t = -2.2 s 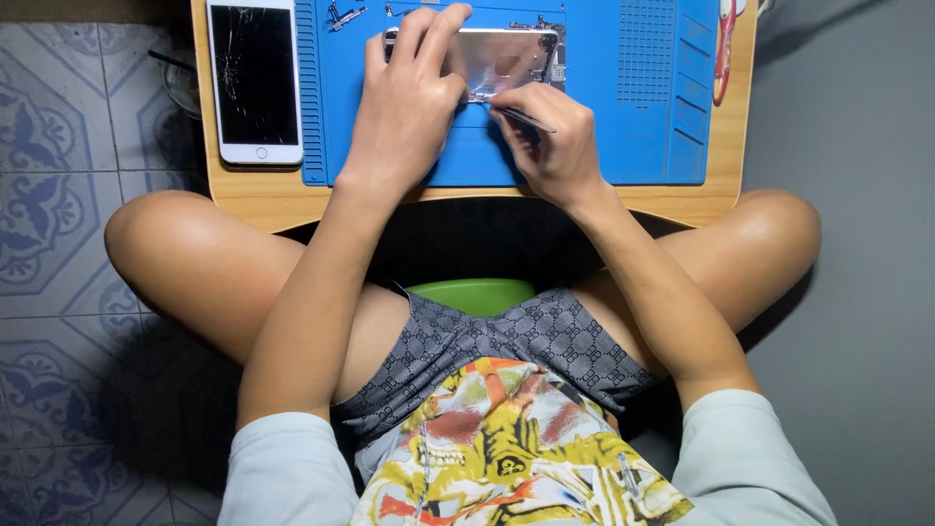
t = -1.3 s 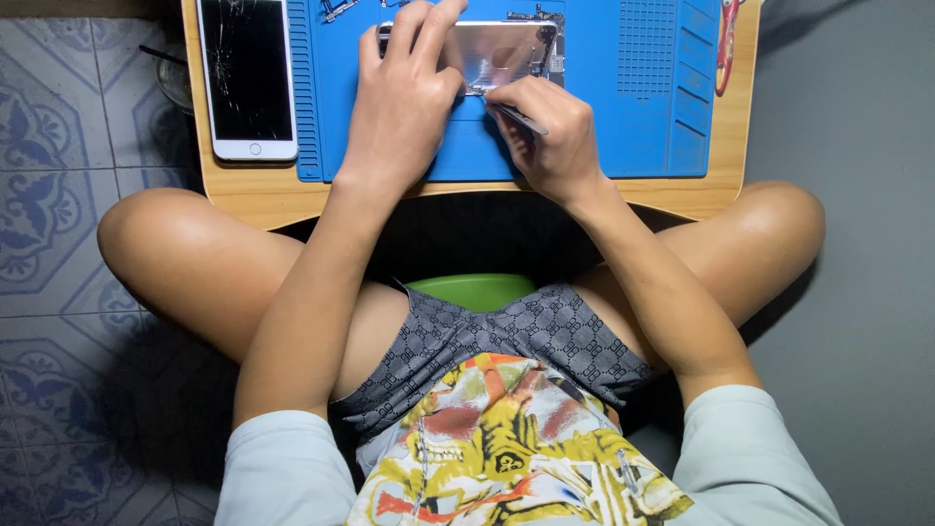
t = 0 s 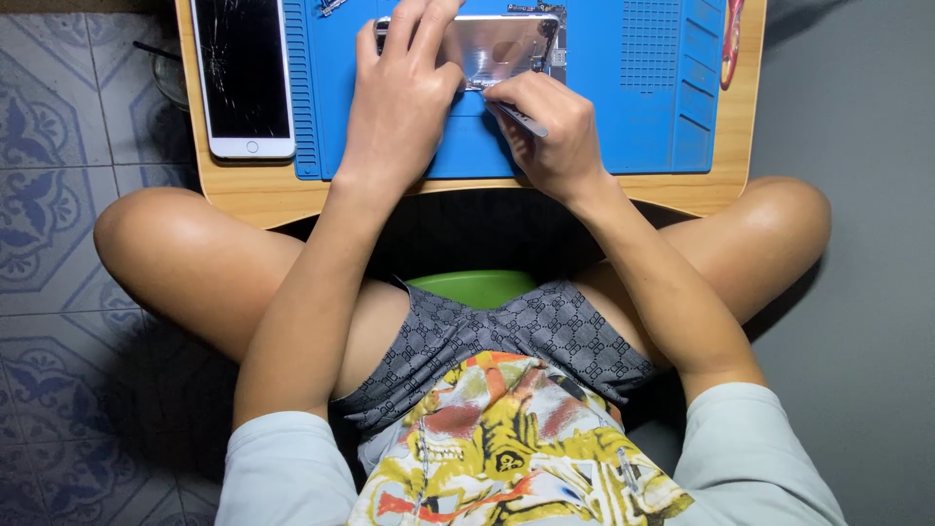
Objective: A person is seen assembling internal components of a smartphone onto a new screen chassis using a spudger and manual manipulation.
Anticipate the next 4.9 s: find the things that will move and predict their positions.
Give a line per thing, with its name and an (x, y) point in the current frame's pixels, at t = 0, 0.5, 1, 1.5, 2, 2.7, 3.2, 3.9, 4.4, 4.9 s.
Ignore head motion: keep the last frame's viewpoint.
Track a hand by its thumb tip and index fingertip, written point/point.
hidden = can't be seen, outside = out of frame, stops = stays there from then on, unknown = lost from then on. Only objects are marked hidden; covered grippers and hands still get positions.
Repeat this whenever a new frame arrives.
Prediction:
metal tweezers: (514, 114) (515, 114) (516, 113) (515, 114) (524, 114) outside outside outside (679, 2) (678, 12)
right hand: (489, 100)/(488, 99) (494, 97)/(488, 98) (493, 98)/(490, 96) (492, 99)/(490, 98) (493, 101)/(492, 92) outside (675, 8)/outside (689, 20)/outside outside outside

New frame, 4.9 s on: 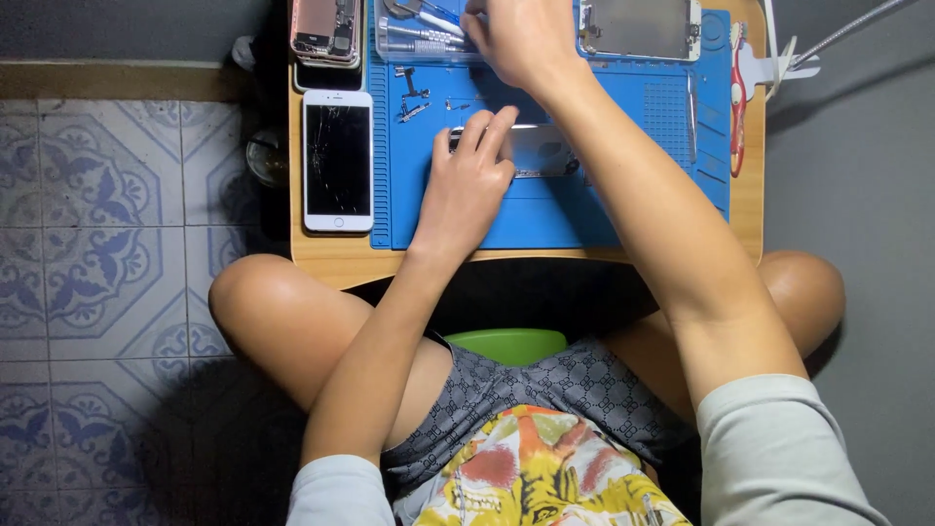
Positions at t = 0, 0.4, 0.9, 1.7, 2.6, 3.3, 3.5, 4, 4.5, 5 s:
small blue screwdriver: (441, 22) (447, 16) (623, 66) (562, 158) (548, 148) (561, 144) stops
left hand: (493, 166)/(495, 175) (493, 167)/(494, 180) (495, 169)/(493, 181) (493, 167)/(492, 173) (495, 161)/(487, 177) (511, 178)/(491, 174) stops
right hand: (470, 14)/(482, 25) (485, 11)/(489, 20) (599, 60)/(605, 49) (543, 176)/(565, 143) (527, 160)/(559, 134) (532, 157)/(573, 129) (534, 154)/(577, 125) (529, 159)/(572, 130) stops

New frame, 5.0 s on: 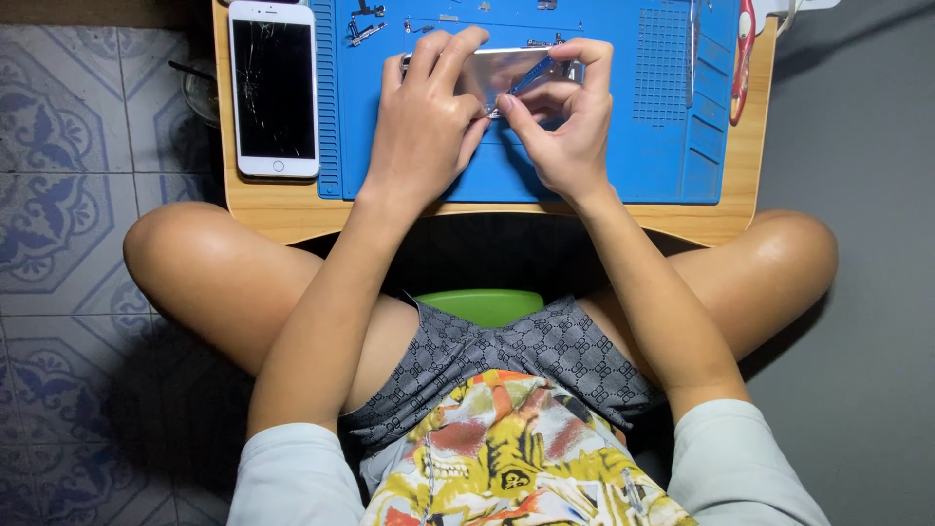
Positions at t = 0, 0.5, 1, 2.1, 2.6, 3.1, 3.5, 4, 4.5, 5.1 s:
small blue screwdriver: (529, 75) (527, 77) (528, 77) (515, 84) (514, 84) (511, 85) (507, 83) (496, 69) (491, 74) (491, 78)
left hand: (486, 116)/(466, 117) (486, 113)/(465, 119) (484, 115)/(464, 117) (473, 107)/(461, 118) stops
right hand: (501, 98)/(551, 61) (500, 100)/(550, 61) (500, 99)/(549, 61) (499, 99)/(533, 66) (498, 99)/(531, 67) (496, 100)/(526, 71) (494, 98)/(518, 70) (486, 58)/(508, 56) (484, 55)/(497, 44) (487, 51)/(503, 47)

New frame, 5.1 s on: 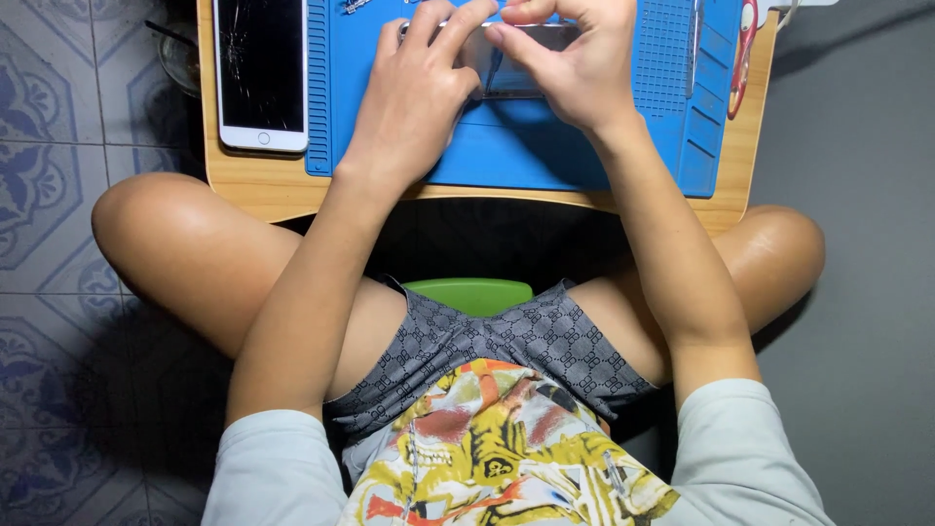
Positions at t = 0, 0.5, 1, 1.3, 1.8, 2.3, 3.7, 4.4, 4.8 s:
small blue screwdriver: (494, 53) (494, 48) (495, 54) (495, 56) (492, 74) (496, 60) (502, 46) outside (628, 26)
right hand: (491, 23)/(507, 20) (491, 26)/(499, 13) (493, 26)/(489, 15) (487, 35)/(499, 28) (478, 51)/(494, 52) (492, 36)/(506, 34) (492, 50)/(512, 40) (574, 3)/(590, 14) (620, 34)/(627, 7)

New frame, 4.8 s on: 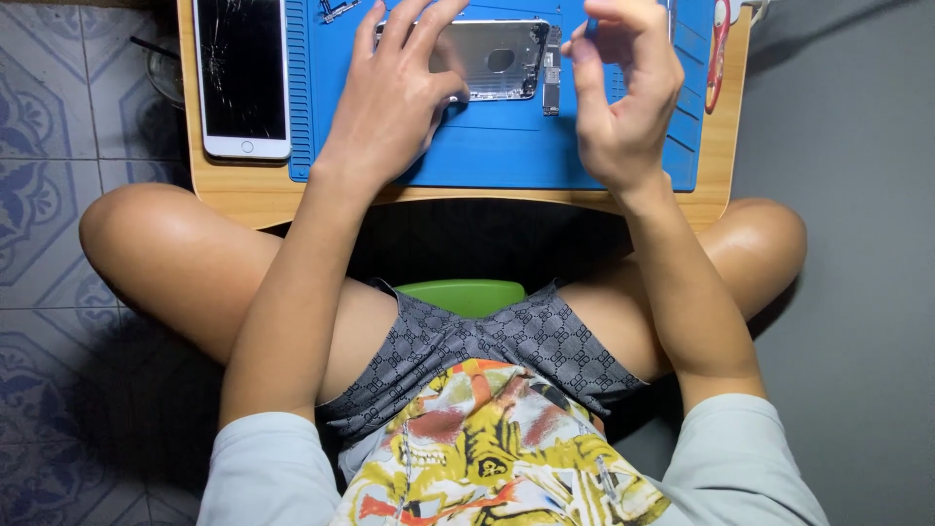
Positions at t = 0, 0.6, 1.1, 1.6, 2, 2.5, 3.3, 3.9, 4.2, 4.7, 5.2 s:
silver phone chassis: (463, 61) (460, 57) (461, 61) (464, 63) (464, 63) (467, 63) (473, 108) (494, 152) (495, 152) (497, 163) (493, 163)
small blue screwdriver: (590, 28) hidden hidden hidden hidden hidden (578, 67) (584, 200) (570, 201) (552, 212) (552, 219)
left hand: (443, 84)/(458, 94) (431, 90)/(441, 45) (432, 94)/(454, 27) (434, 87)/(457, 15) (431, 82)/(459, 17) (435, 72)/(461, 16) (507, 184)/(479, 4) (528, 180)/(511, 91) (524, 174)/(511, 91) (522, 157)/(516, 103) (518, 188)/(515, 97)
right hand: (583, 36)/(587, 10) (469, 115)/(460, 101) (469, 114)/(463, 96) (470, 118)/(462, 96) (472, 114)/(462, 95) (540, 39)/(545, 31) (549, 61)/(547, 94) (528, 173)/(527, 177) (517, 176)/(518, 179) (517, 183)/(508, 190) (518, 181)/(504, 192)

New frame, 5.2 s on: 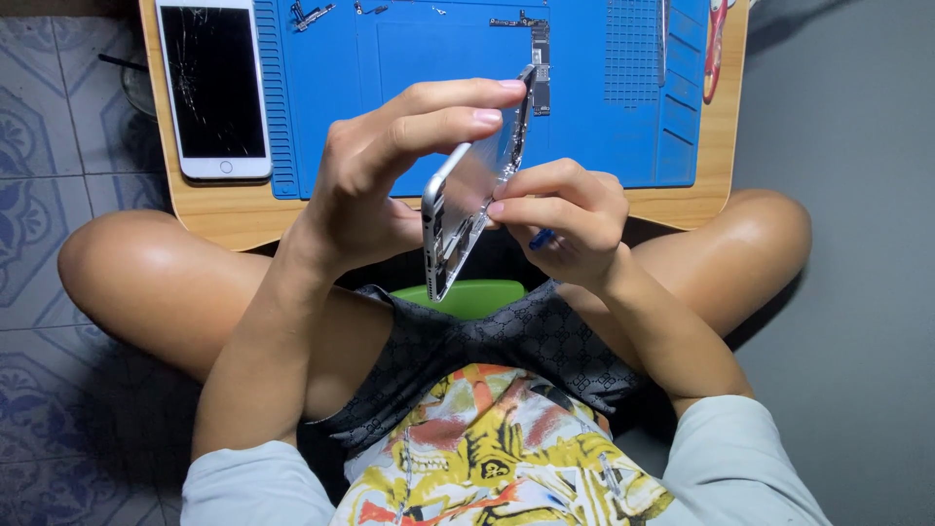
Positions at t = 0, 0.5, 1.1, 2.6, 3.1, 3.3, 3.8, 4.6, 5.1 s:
silver phone chassis: (476, 187) (473, 180) (478, 177) (448, 86) stops
small blue screwdriver: (542, 238) (539, 243) (529, 235) hidden hidden (602, 42) outside outside outside
left hand: (503, 216)/(493, 126) (504, 203)/(484, 124) (505, 212)/(493, 116) (443, 132)/(438, 124) (439, 120)/(434, 124) (441, 120)/(434, 127) (438, 116)/(429, 121) (439, 121)/(433, 123) (440, 122)/(437, 127)
right hand: (506, 200)/(491, 213) (514, 195)/(493, 213) (533, 195)/(487, 211) (470, 127)/(461, 128) (629, 48)/(606, 16) (582, 35)/outside outside outside (657, 1)/(673, 29)

